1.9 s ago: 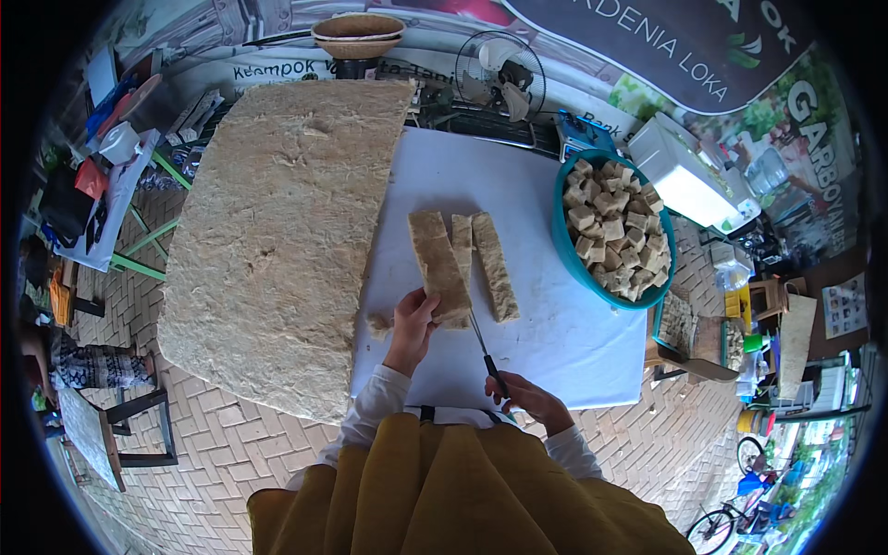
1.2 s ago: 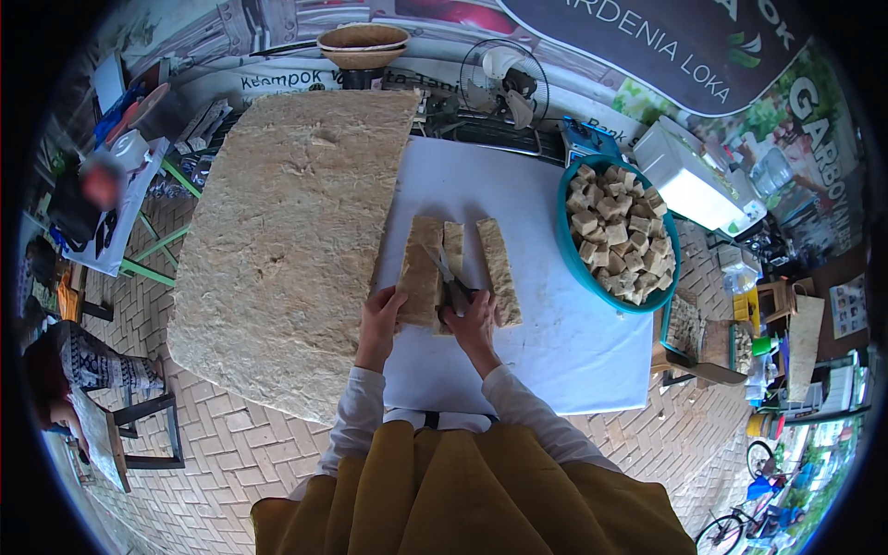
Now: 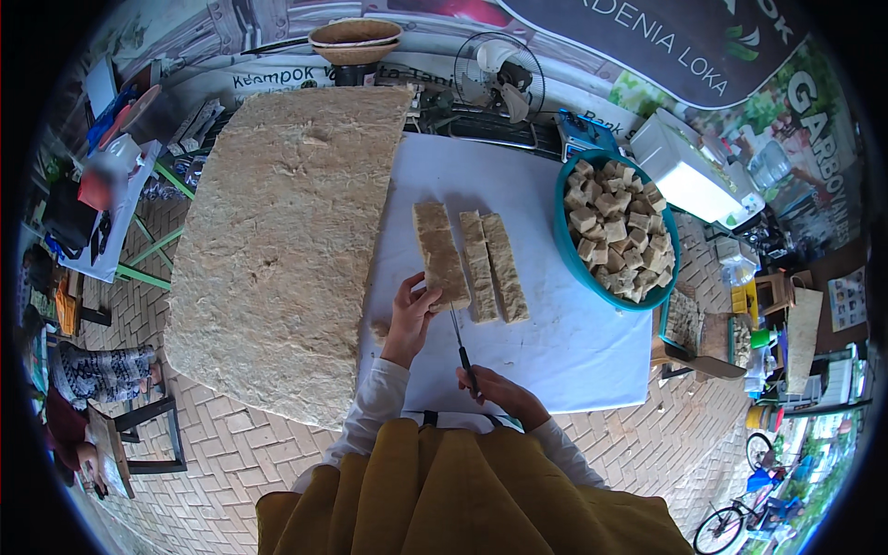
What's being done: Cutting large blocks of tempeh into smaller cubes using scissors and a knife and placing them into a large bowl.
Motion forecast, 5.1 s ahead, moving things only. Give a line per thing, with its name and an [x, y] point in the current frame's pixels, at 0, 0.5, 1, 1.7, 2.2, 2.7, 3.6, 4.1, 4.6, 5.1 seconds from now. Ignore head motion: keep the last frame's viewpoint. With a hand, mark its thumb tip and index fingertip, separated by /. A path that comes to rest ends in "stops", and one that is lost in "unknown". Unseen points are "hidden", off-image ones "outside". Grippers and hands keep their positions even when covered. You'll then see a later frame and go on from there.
black-handled scissors: [462, 351] [460, 338] [462, 334] [462, 331] [464, 331] [467, 329] [473, 328] [472, 328] [470, 323] [473, 317]
long tan tempeh piece: [441, 257] [443, 257] [453, 259] [448, 259] [447, 262] [451, 254] [455, 260] [456, 267] [458, 267] [465, 271]
left hand: [436, 289]/[427, 274] [442, 297]/[430, 277] [447, 305]/[435, 282] [450, 291]/[442, 282] [447, 280]/[440, 276] [450, 274]/[442, 272] [453, 277]/[452, 272] [449, 271]/[444, 276] [451, 273]/[450, 272] [458, 277]/[457, 277]
right hand: [460, 369]/[464, 387] [452, 356]/[462, 376] [454, 356]/[461, 372] [452, 361]/[469, 373] [452, 358]/[467, 368] [455, 357]/[471, 370] [463, 354]/[480, 363] [463, 349]/[476, 362] [462, 350]/[475, 357] [465, 342]/[477, 344]

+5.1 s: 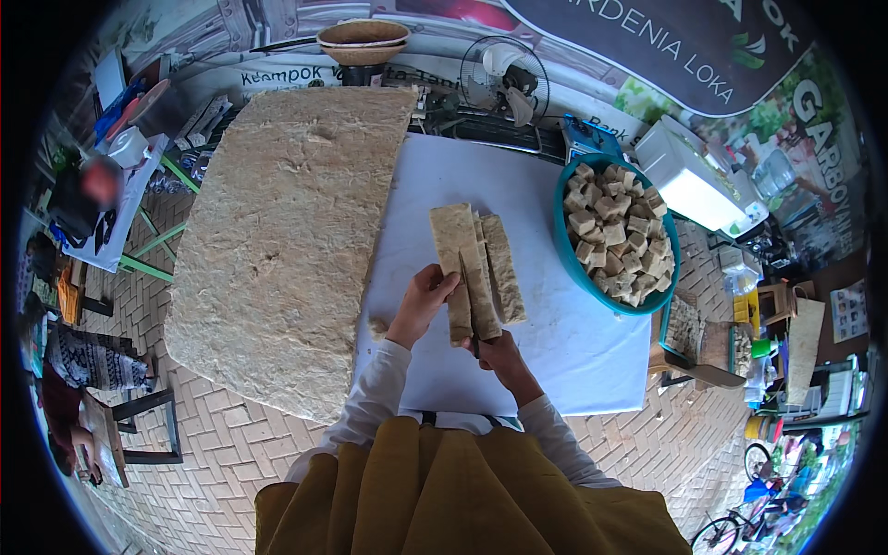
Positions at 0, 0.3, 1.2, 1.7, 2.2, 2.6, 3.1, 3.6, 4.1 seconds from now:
black-handled scissors: [470, 316] [469, 312] [470, 326] [473, 326] [474, 329] [489, 360] [484, 332] [484, 335] [479, 322]
long tan tempeh piece: [463, 271] [460, 270] [457, 286] [460, 286] [460, 286] [431, 266] [453, 280] [451, 284] [466, 294]
left hand: [456, 276]/[456, 277] [462, 298]/[453, 269] [438, 261]/[441, 259] [441, 260]/[443, 257] [438, 260]/[441, 270] [415, 243]/[413, 251] [444, 258]/[442, 255] [440, 262]/[432, 260] [461, 270]/[449, 269]
right hand: [461, 341]/[473, 343] [462, 338]/[472, 343] [465, 351]/[470, 342] [467, 344]/[476, 343] [468, 340]/[476, 344] [495, 383]/[505, 391] [489, 351]/[496, 366] [487, 356]/[500, 371] [476, 335]/[482, 353]

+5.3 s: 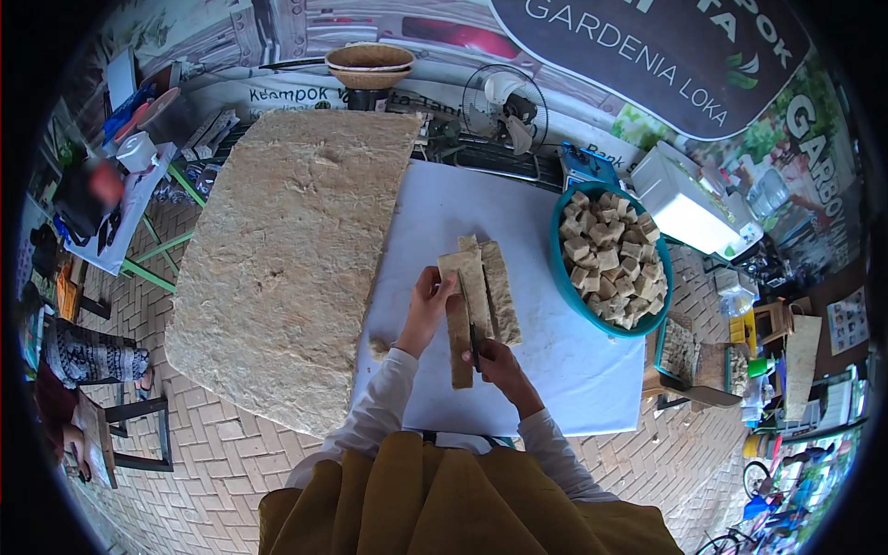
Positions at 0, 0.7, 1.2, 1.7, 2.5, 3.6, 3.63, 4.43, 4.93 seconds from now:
black-handled scissors: [472, 330] [474, 332] [470, 326] [468, 325] [452, 316] [435, 305] [437, 304] [444, 305] [450, 295]
long tan tempeh piece: [462, 312] [463, 324] [459, 329] [456, 330] [443, 333] [424, 331] [425, 329] [430, 333] [432, 322]
narrow tempeh strip: hidden hidden hidden hidden [457, 305] [457, 305] [457, 305] [467, 310] [472, 296]
left hand: [453, 274]/[450, 279] [457, 283]/[457, 288] [458, 285]/[454, 290] [455, 287]/[452, 293] [442, 287]/[438, 292] [419, 277]/[418, 282] [422, 280]/[420, 284] [434, 290]/[426, 292] [437, 277]/[431, 281]
right hand: [462, 357]/[474, 361] [462, 347]/[469, 354] [457, 344]/[465, 353] [455, 341]/[458, 349] [442, 328]/[453, 349] [421, 316]/[440, 341] [423, 315]/[441, 341] [434, 317]/[446, 339] [439, 305]/[444, 320]

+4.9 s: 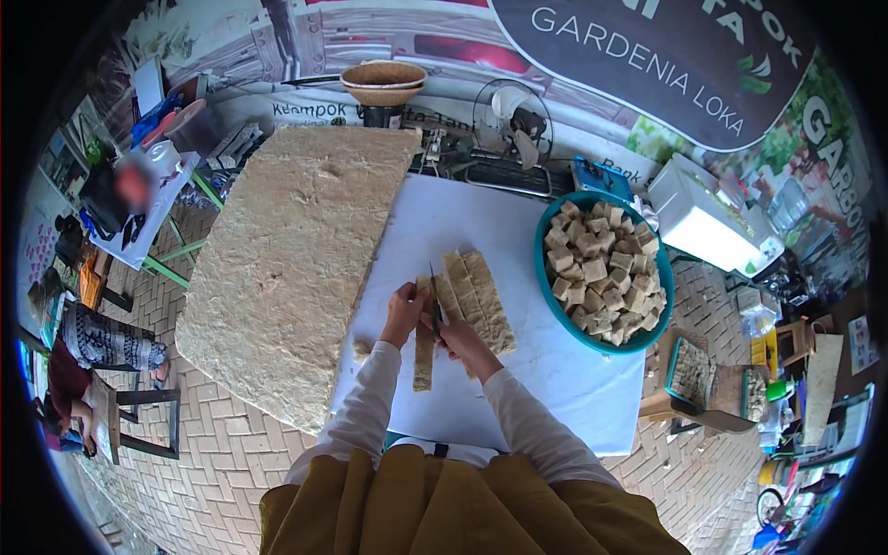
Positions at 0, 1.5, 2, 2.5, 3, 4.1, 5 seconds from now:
black-handled scissors: [437, 308] [473, 355] [507, 342] [492, 340] [517, 335] [460, 366] [459, 365]
long tan tempeh piece: [423, 334] [418, 319] [425, 358] [436, 363] [449, 340] [407, 329] [407, 330]
narrow tempeh strip: [451, 308] [456, 316] [482, 306] stops
left hand: [428, 290]/[423, 294] [421, 295]/[407, 287] [441, 352]/[448, 345] [460, 368]/[469, 364] [453, 368]/[447, 373] [437, 333]/[433, 331] [440, 333]/[437, 331]
right hand: [424, 317]/[432, 332] [474, 378]/[496, 384] [498, 363]/[510, 377] [491, 372]/[507, 355] [493, 353]/[520, 343] [444, 392]/[459, 396] [446, 390]/[460, 396]

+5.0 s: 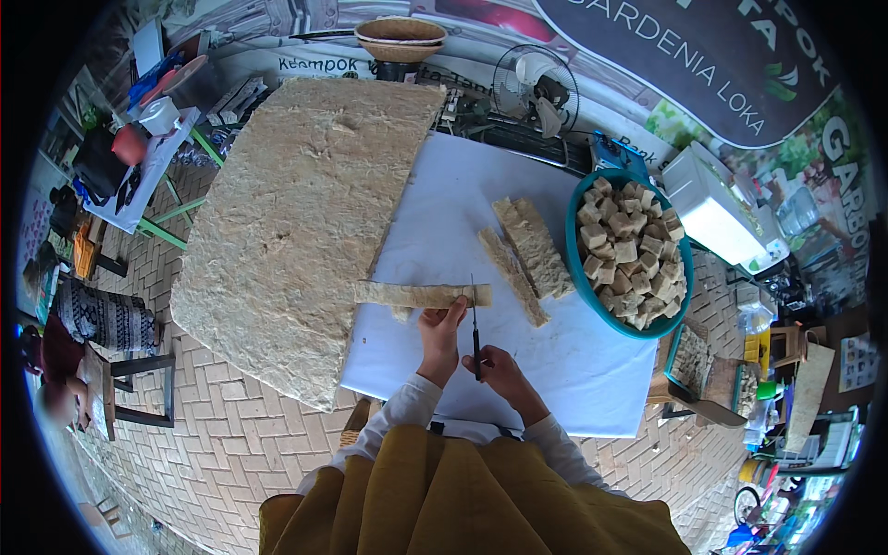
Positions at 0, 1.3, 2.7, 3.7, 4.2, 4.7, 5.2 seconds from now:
black-handled scissors: [476, 333] [483, 328] [484, 331] [479, 352] [480, 322] stops
long tan tempeh piece: [425, 294] [432, 296] [435, 293] [420, 285] [441, 288] stops
left hand: [462, 299]/[458, 297] [438, 296]/[433, 297] [443, 293]/[439, 292] [431, 285]/[428, 286] [452, 290]/[449, 287] [455, 291]/[453, 289] [449, 289]/[445, 289]
right hand: [462, 359]/[475, 366] [469, 355]/[477, 366] [472, 352]/[486, 372] [477, 369]/[480, 388] [473, 344]/[472, 354] [458, 348]/[468, 364] [460, 344]/[473, 361]

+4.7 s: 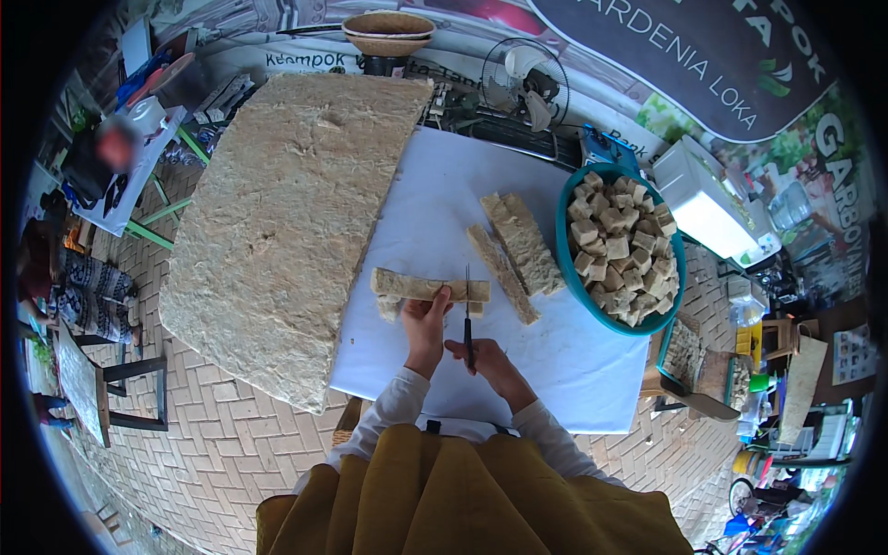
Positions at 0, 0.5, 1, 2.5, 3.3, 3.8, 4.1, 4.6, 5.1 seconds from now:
black-handled scissors: [468, 323] [469, 320] [463, 327] [458, 324] [462, 330] [459, 333] [461, 336] [455, 344] [456, 332]
long tan tempeh piece: [430, 287] [433, 288] [406, 284] [428, 289] [431, 298] [428, 299] [415, 293] [433, 292] [438, 295]
left hand: [444, 289]/[442, 287] [438, 288]/[434, 287] [405, 283]/[405, 286] [432, 292]/[429, 293] [408, 290]/[401, 297] [407, 292]/[397, 298] [403, 287]/[392, 293] [409, 286]/[408, 291] [421, 290]/[420, 297]
right hand: [449, 347]/[459, 362] [450, 343]/[463, 360] [448, 352]/[464, 368] [441, 345]/[458, 363] [448, 352]/[468, 370] [445, 356]/[472, 375] [447, 358]/[470, 376] [440, 363]/[453, 380] [441, 353]/[459, 372]

